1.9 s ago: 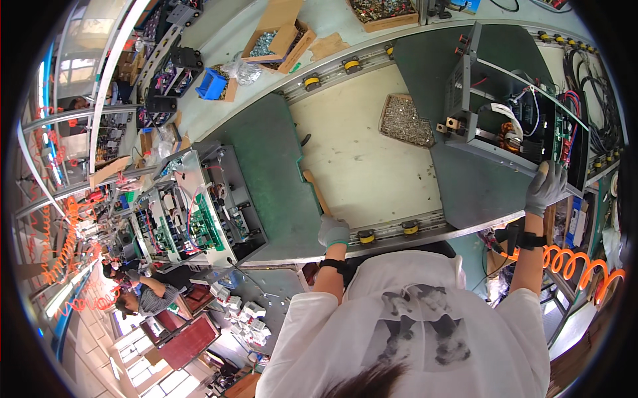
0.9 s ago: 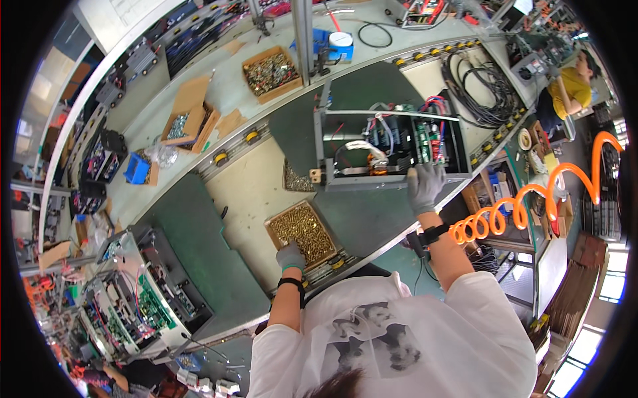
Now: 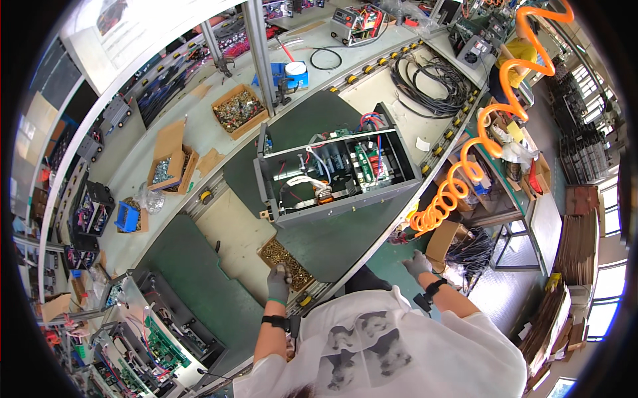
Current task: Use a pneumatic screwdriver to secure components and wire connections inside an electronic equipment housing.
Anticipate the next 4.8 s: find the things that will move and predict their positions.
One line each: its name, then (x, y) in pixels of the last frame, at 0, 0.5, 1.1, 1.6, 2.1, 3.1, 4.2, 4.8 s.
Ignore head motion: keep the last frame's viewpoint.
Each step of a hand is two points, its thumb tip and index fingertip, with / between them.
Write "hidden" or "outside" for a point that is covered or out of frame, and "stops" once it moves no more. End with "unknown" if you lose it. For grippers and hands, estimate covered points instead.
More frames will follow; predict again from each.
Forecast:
red pneumatic screwdriver with orange coiled hose: (399, 237) (410, 233) (444, 180) (431, 176) (428, 170) (423, 166) (418, 159) (417, 163)
left hand: (283, 267)/(284, 265) (309, 253)/(310, 248) (358, 216)/(365, 217) (352, 216)/(361, 219) (347, 206)/(357, 208) (340, 195)/(349, 186) (345, 206)/(350, 209) (336, 195)/(331, 197)
right hand: (401, 261)/(409, 250) (401, 241)/(407, 234) (461, 165)/(453, 162) (439, 169)/(428, 162) (434, 163)/(425, 158) (423, 156)/(419, 155) (417, 155)/(409, 156) (415, 157)/(407, 158)

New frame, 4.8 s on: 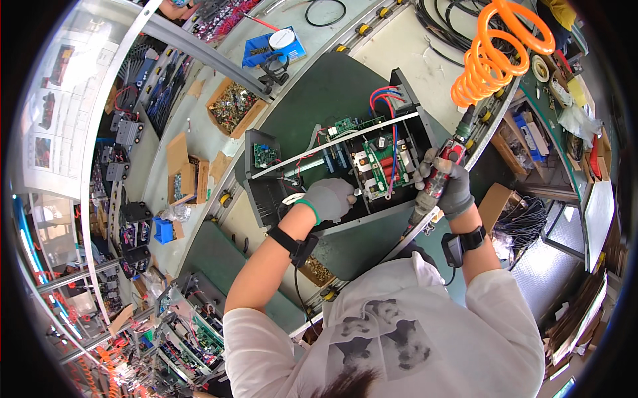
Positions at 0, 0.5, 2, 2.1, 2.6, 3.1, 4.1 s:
red pneumatic screwdriver with orange coiled hose: (441, 173) (454, 176) (452, 180) (452, 180) (452, 181) (450, 168) (400, 181)
left hand: (346, 199)/(342, 200) (353, 194)/(353, 194) (347, 192)/(342, 191) (348, 191)/(344, 190) (350, 194)/(350, 193) (350, 194)/(350, 193) (362, 187)/(366, 185)
right hand: (440, 162)/(430, 159) (453, 159)/(445, 152) (445, 166)/(444, 158) (446, 166)/(444, 158) (445, 166)/(444, 159) (441, 165)/(436, 147) (373, 181)/(377, 165)

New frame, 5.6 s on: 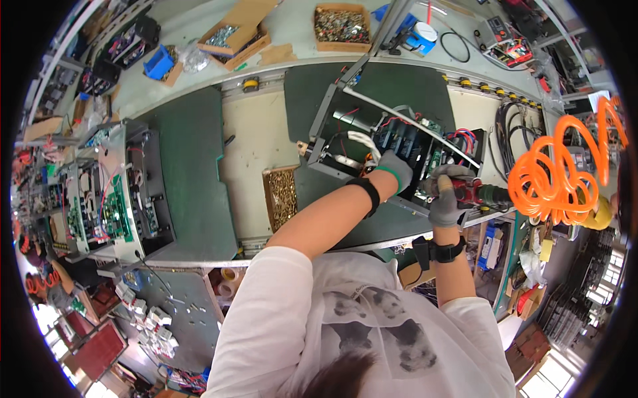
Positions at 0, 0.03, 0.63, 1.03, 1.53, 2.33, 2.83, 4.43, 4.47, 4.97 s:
open dark metal equipment housing: (394, 139) (394, 139) (393, 154) (386, 158) (400, 154) stops
red pneumatic screwdriver with orange coiled hose: (459, 191) (460, 192) (506, 204) (502, 211) (505, 211) (499, 217) (495, 207) (471, 216) stops
left hand: (395, 181)/(398, 179) (394, 182)/(397, 180) (428, 154)/(422, 126) (428, 152)/(414, 119) (414, 192)/(422, 187) (409, 188)/(417, 195) (403, 173)/(411, 184) (372, 167)/(374, 168) (372, 167)/(373, 167) (389, 147)/(367, 140)
right hand: (439, 178)/(451, 169) (439, 179)/(452, 170) (496, 193)/(508, 186) (495, 202)/(504, 197) (511, 203)/(514, 194) (504, 210)/(511, 195) (510, 199)/(512, 187) (482, 204)/(480, 199) stops

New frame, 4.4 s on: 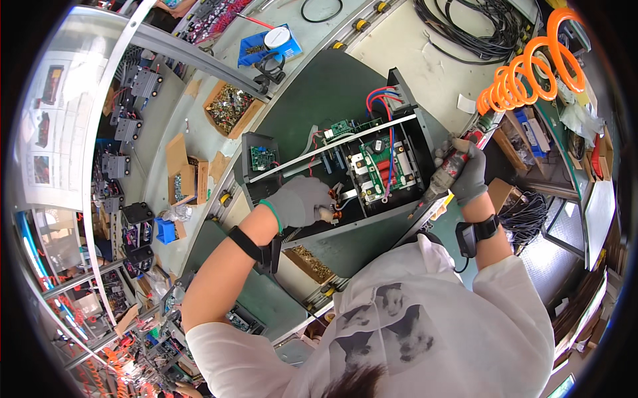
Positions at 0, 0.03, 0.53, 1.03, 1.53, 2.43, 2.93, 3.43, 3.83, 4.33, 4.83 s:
red pneumatic screwdriver with orange coiled hose: (454, 164) (453, 165) (453, 165) (452, 165) (451, 166) (453, 165) (451, 163) (454, 160) (411, 114) (374, 123) (334, 145)
left hand: (321, 209)/(325, 207) (322, 208)/(324, 205) (336, 166)/(318, 175) (327, 201)/(330, 197) (342, 167)/(337, 167) (346, 173)/(340, 166) (340, 173)/(333, 164) (342, 172)/(337, 164) (339, 175)/(335, 164) (338, 173)/(335, 161) (335, 173)/(341, 159)
right hand: (456, 143)/(452, 138) (456, 143)/(452, 138) (456, 144)/(451, 138) (454, 143)/(450, 138) (455, 145)/(448, 139) (457, 146)/(450, 140) (453, 143)/(446, 138) (454, 143)/(448, 138) (391, 118)/(390, 106) (350, 138)/(352, 126) (320, 165)/(315, 146)

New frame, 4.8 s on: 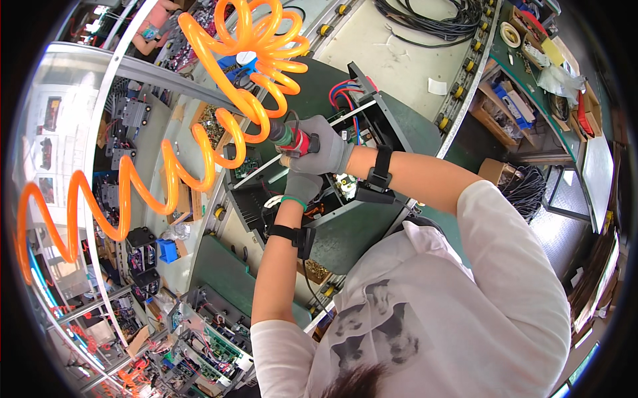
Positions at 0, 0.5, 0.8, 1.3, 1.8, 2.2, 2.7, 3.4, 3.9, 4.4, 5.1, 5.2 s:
red pneumatic screwdriver with orange coiled hose: (298, 140) (299, 139) (301, 141) (297, 140) (304, 131) (388, 92) (418, 110) (456, 126) (481, 68) (459, 111) (434, 178) (433, 179)
left hand: (315, 172)/(319, 158) (314, 173)/(317, 163) (313, 173)/(315, 164) (316, 163)/(318, 153) (315, 168)/(312, 163) (315, 173)/(312, 169) (315, 177)/(311, 171) (375, 210)/(375, 211) (371, 217)/(379, 208) (378, 207)/(384, 202) (367, 211)/(378, 205) (367, 208)/(377, 202)
right hand: (287, 161)/(281, 144) (287, 159)/(283, 145) (291, 160)/(287, 144) (291, 157)/(285, 142) (292, 149)/(288, 135) (366, 93)/(368, 84) (420, 84)/(416, 88) (463, 98)/(457, 98) (470, 56)/(472, 64) (472, 79)/(463, 76) (456, 162)/(443, 141) (454, 167)/(441, 144)

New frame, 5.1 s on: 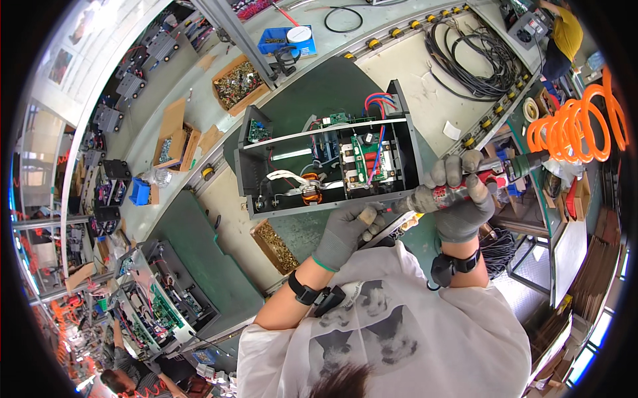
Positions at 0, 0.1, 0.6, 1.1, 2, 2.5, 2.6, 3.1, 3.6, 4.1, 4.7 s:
red pneumatic screwdriver with orange coiled hose: (454, 191) (453, 191) (466, 180) (473, 186) (470, 189) (447, 155) (436, 150) (411, 144) (400, 137) (399, 137) (378, 138)
blue wire with ring terminal: (380, 146) (380, 146) (380, 146) (380, 146) (358, 130) (365, 132) (363, 133) (358, 128) (358, 133) stops
left hand: (372, 210)/(381, 209) (372, 208)/(380, 206) (345, 185)/(339, 177) (338, 211)/(320, 158) (342, 145)/(337, 155) (354, 151)/(352, 153) (351, 153)/(351, 154) (353, 144)/(345, 152) (353, 148)/(348, 150) stops
right hand: (476, 183)/(469, 165) (474, 186)/(467, 167) (482, 175)/(472, 160) (483, 180)/(476, 168) (480, 179)/(476, 167) (441, 147)/(443, 136) (428, 143)/(432, 133) (382, 146)/(391, 131) (372, 144)/(378, 128) (369, 144)/(373, 130) (355, 147)/(359, 135)

